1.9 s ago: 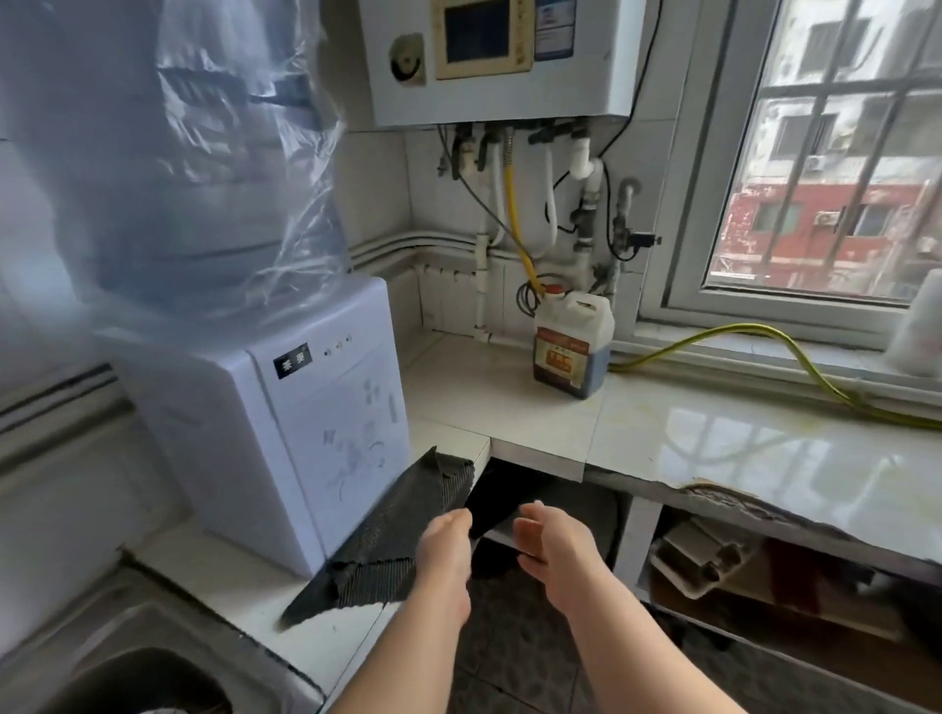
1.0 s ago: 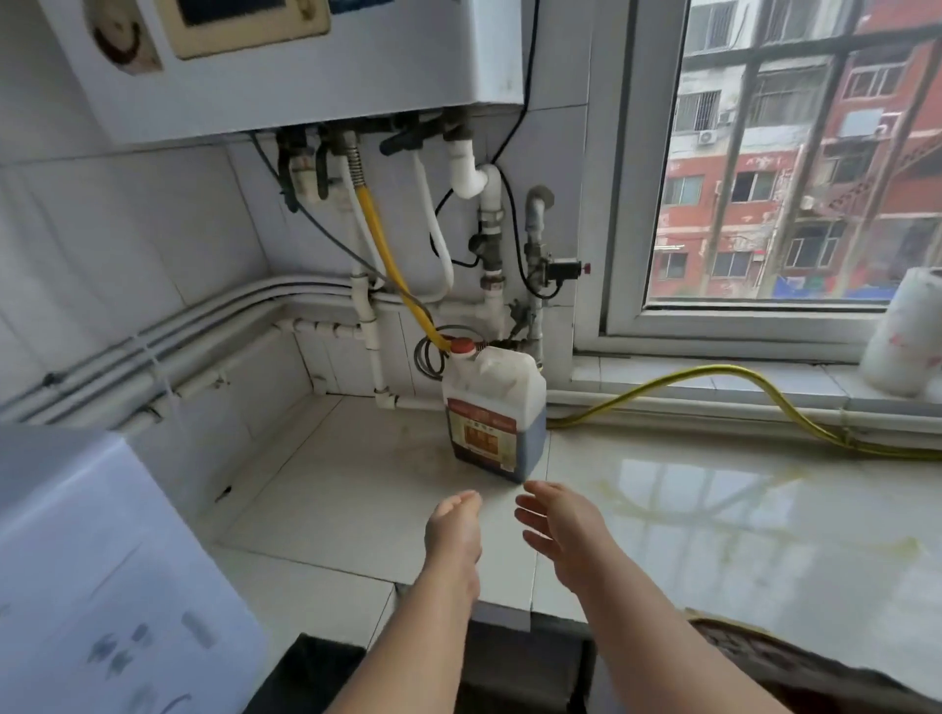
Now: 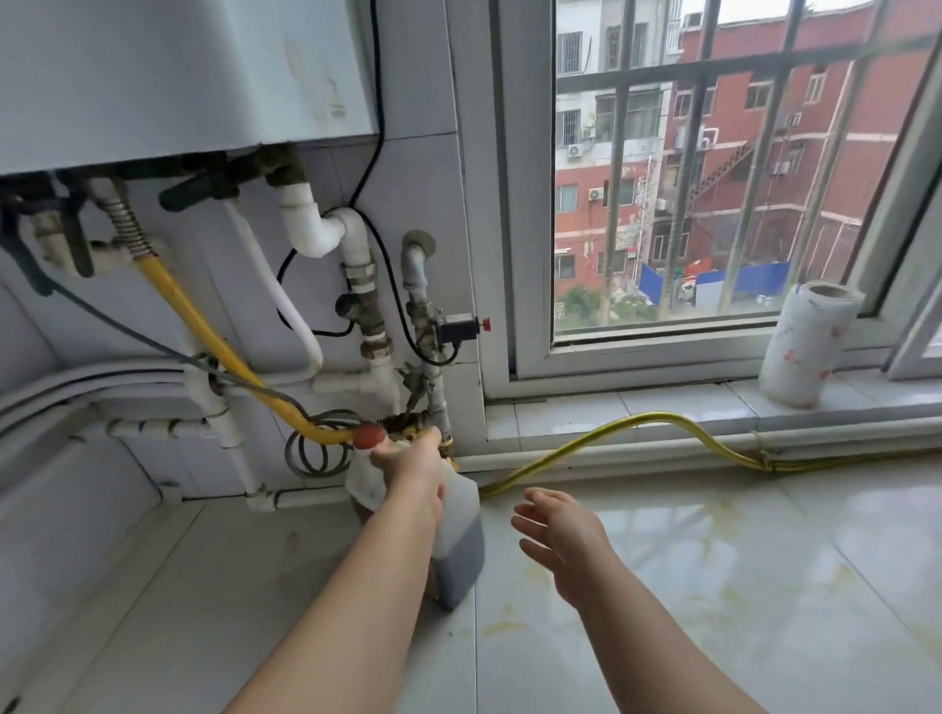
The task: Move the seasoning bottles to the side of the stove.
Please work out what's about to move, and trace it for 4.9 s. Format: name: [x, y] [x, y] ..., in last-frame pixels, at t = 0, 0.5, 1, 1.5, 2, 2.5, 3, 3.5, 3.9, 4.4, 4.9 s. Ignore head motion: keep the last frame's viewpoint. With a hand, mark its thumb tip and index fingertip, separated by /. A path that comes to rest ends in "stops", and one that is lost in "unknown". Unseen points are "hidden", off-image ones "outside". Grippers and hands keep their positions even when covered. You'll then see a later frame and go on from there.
large plastic jug with red cap: [437, 523] [549, 558] [810, 583] [930, 555] outside outside outside outside outside outside outside
left hand: [429, 431]/[397, 442] [578, 494]/[564, 455] [893, 517]/[860, 476] outside outside outside outside outside outside outside outside
right hand: [533, 497]/[520, 495] [621, 495]/[614, 484] outside outside outside outside outside outside outside outside outside

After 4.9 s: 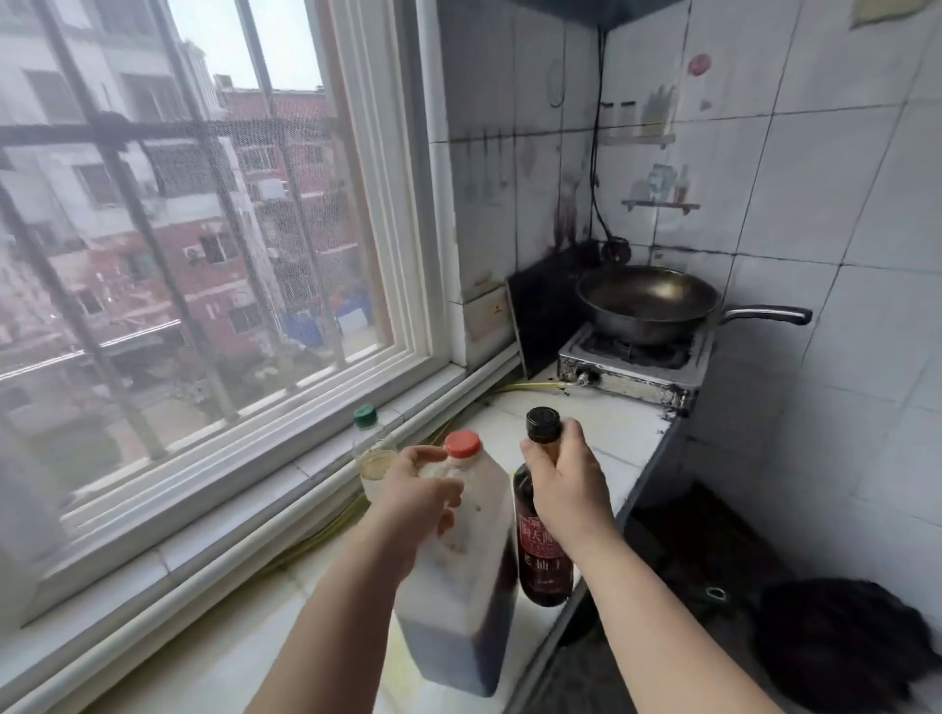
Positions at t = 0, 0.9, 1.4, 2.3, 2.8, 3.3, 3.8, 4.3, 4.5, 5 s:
large plastic jug with red cap: [459, 571] [517, 416] [527, 380] [519, 372] stops
dark sauce bottle with red label: [542, 526] [577, 371] [582, 336] [599, 315] [614, 299] stops
clear bottle with green cap: [375, 459] [375, 459] [375, 459] [375, 459] [375, 459] [397, 463] [571, 391] [612, 384] [627, 362] [627, 362]
left hand: [455, 492]/[452, 458] [521, 364]/[518, 348] [521, 333]/[526, 321] [467, 315]/[464, 299] [306, 414]/[295, 402] [296, 477]/[289, 466] [448, 423]/[448, 413] [460, 432]/[456, 422] [454, 440]/[449, 432] [414, 503]/[401, 496]
right hand: [524, 436]/[534, 435] [574, 338]/[582, 341] [564, 329]/[569, 327] [538, 323]/[544, 296] [382, 433]/[375, 402] [388, 415]/[395, 412] [562, 354]/[568, 349] [602, 343]/[627, 322] [570, 332]/[581, 302] [493, 398]/[484, 376]

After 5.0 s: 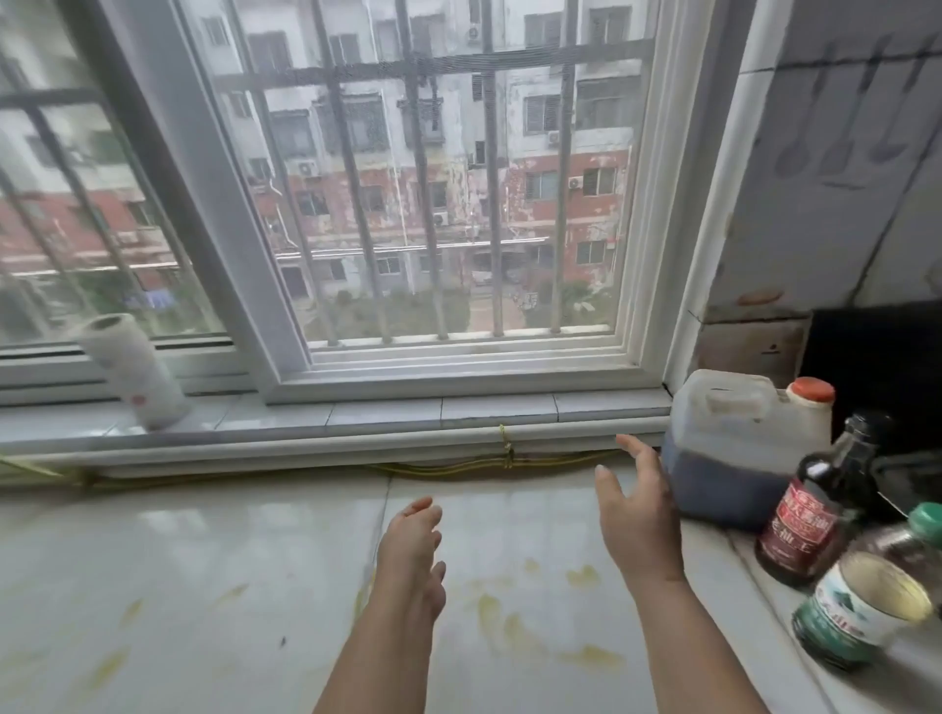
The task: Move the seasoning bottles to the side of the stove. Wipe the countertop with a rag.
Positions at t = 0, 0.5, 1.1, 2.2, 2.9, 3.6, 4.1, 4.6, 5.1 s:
left hand: [438, 515]/[437, 499] [296, 520]/[302, 507] outside outside unknown
right hand: [602, 469]/[614, 434] [487, 476]/[492, 448] [53, 573]/[68, 534] outside outside outside outside outside outside

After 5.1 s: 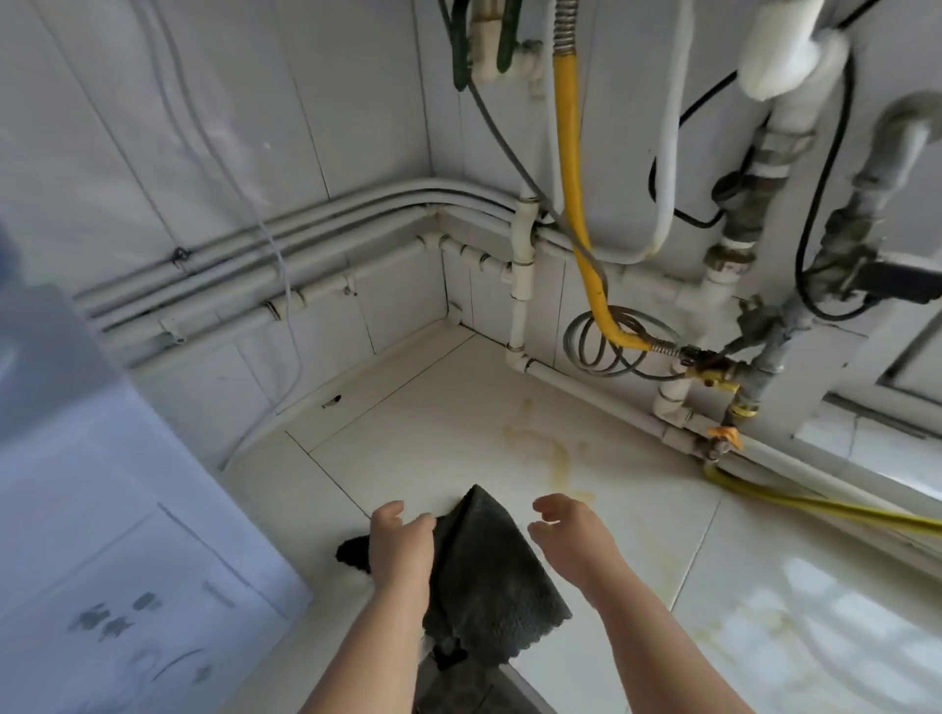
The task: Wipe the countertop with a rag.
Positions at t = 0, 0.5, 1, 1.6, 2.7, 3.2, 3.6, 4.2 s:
dark gray rag: [480, 577] [493, 503] [507, 499] [502, 490] [485, 461] [473, 441] [457, 420] [461, 384]
left hand: [426, 515]/[401, 501] [466, 479]/[450, 462] [442, 484]/[468, 467] [415, 451]/[423, 435] [424, 432]/[427, 417] [419, 417]/[417, 404] [418, 408]/[415, 390] [424, 392]/[421, 365]
right hand: [535, 526]/[531, 504] [526, 471]/[516, 459] [540, 471]/[529, 453] [471, 491]/[491, 454] [453, 452]/[474, 419] [439, 434]/[455, 404] [427, 415]/[437, 387] [435, 381]/[447, 358]

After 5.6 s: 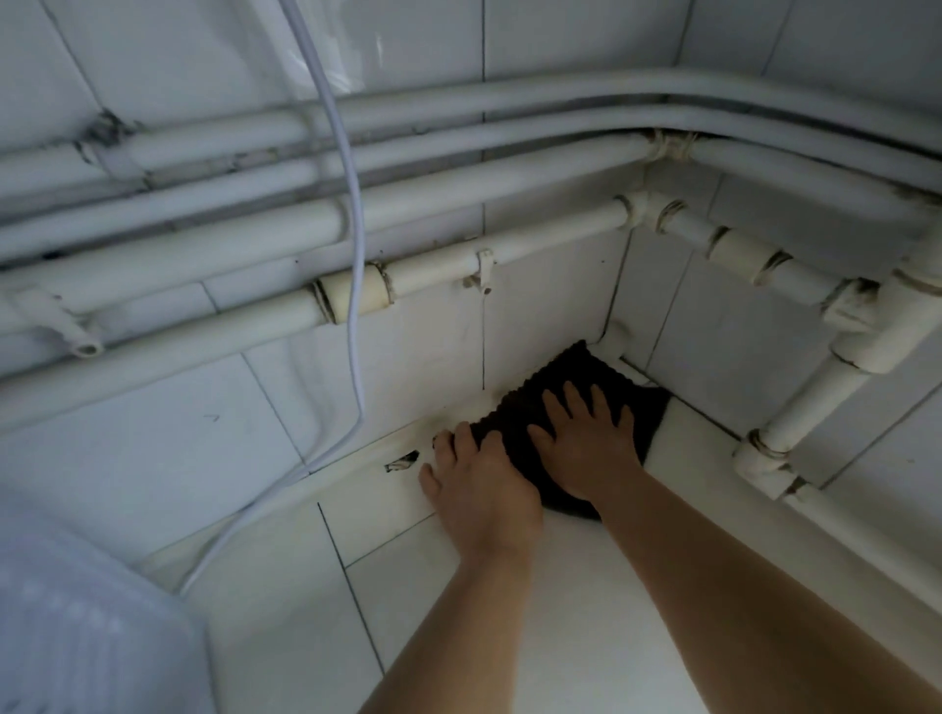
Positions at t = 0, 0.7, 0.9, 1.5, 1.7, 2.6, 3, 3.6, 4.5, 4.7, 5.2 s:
dark gray rag: [571, 430] [440, 549] [505, 569] [822, 634] [883, 700] outside outside hidden hidden hidden outside
left hand: [494, 462]/[497, 434] [375, 618]/[359, 564] [446, 630]/[418, 571] [668, 618]/[657, 535] [715, 661]/[705, 568] outside outside outside unknown
right hand: [529, 423]/[546, 385] [384, 566]/[389, 500] [442, 580]/[453, 506] [760, 583]/[790, 528] [812, 630]/[847, 573] outside outside outside unknown

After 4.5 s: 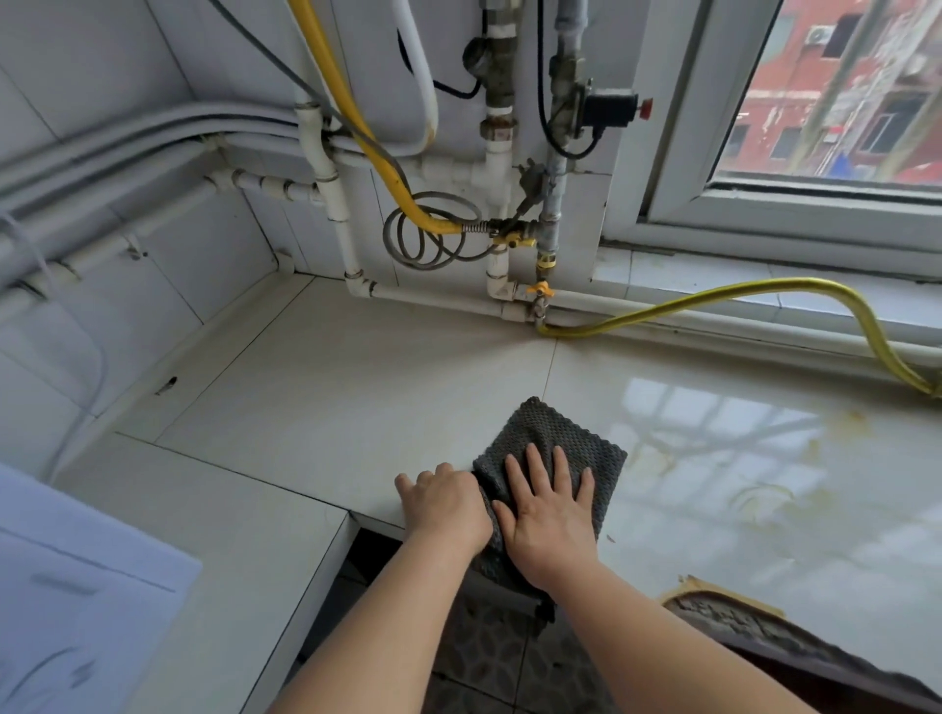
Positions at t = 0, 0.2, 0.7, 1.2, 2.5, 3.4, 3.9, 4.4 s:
dark gray rag: [545, 493] [548, 473] [572, 404] [641, 387] [594, 479] [679, 505] [750, 509] [770, 510]
left hand: [469, 501]/[468, 488] [486, 480]/[476, 464] [508, 411]/[508, 403] [558, 394]/[551, 380] [538, 420]/[538, 408] [577, 445]/[578, 424] [646, 460]/[635, 431] [703, 448]/[682, 422]
right hand: [495, 495]/[510, 449] [504, 477]/[515, 434] [533, 407]/[537, 372] [613, 373]/[623, 348] [553, 476]/[561, 433] [647, 493]/[659, 453] [721, 501]/[725, 457] [741, 501]/[746, 462]

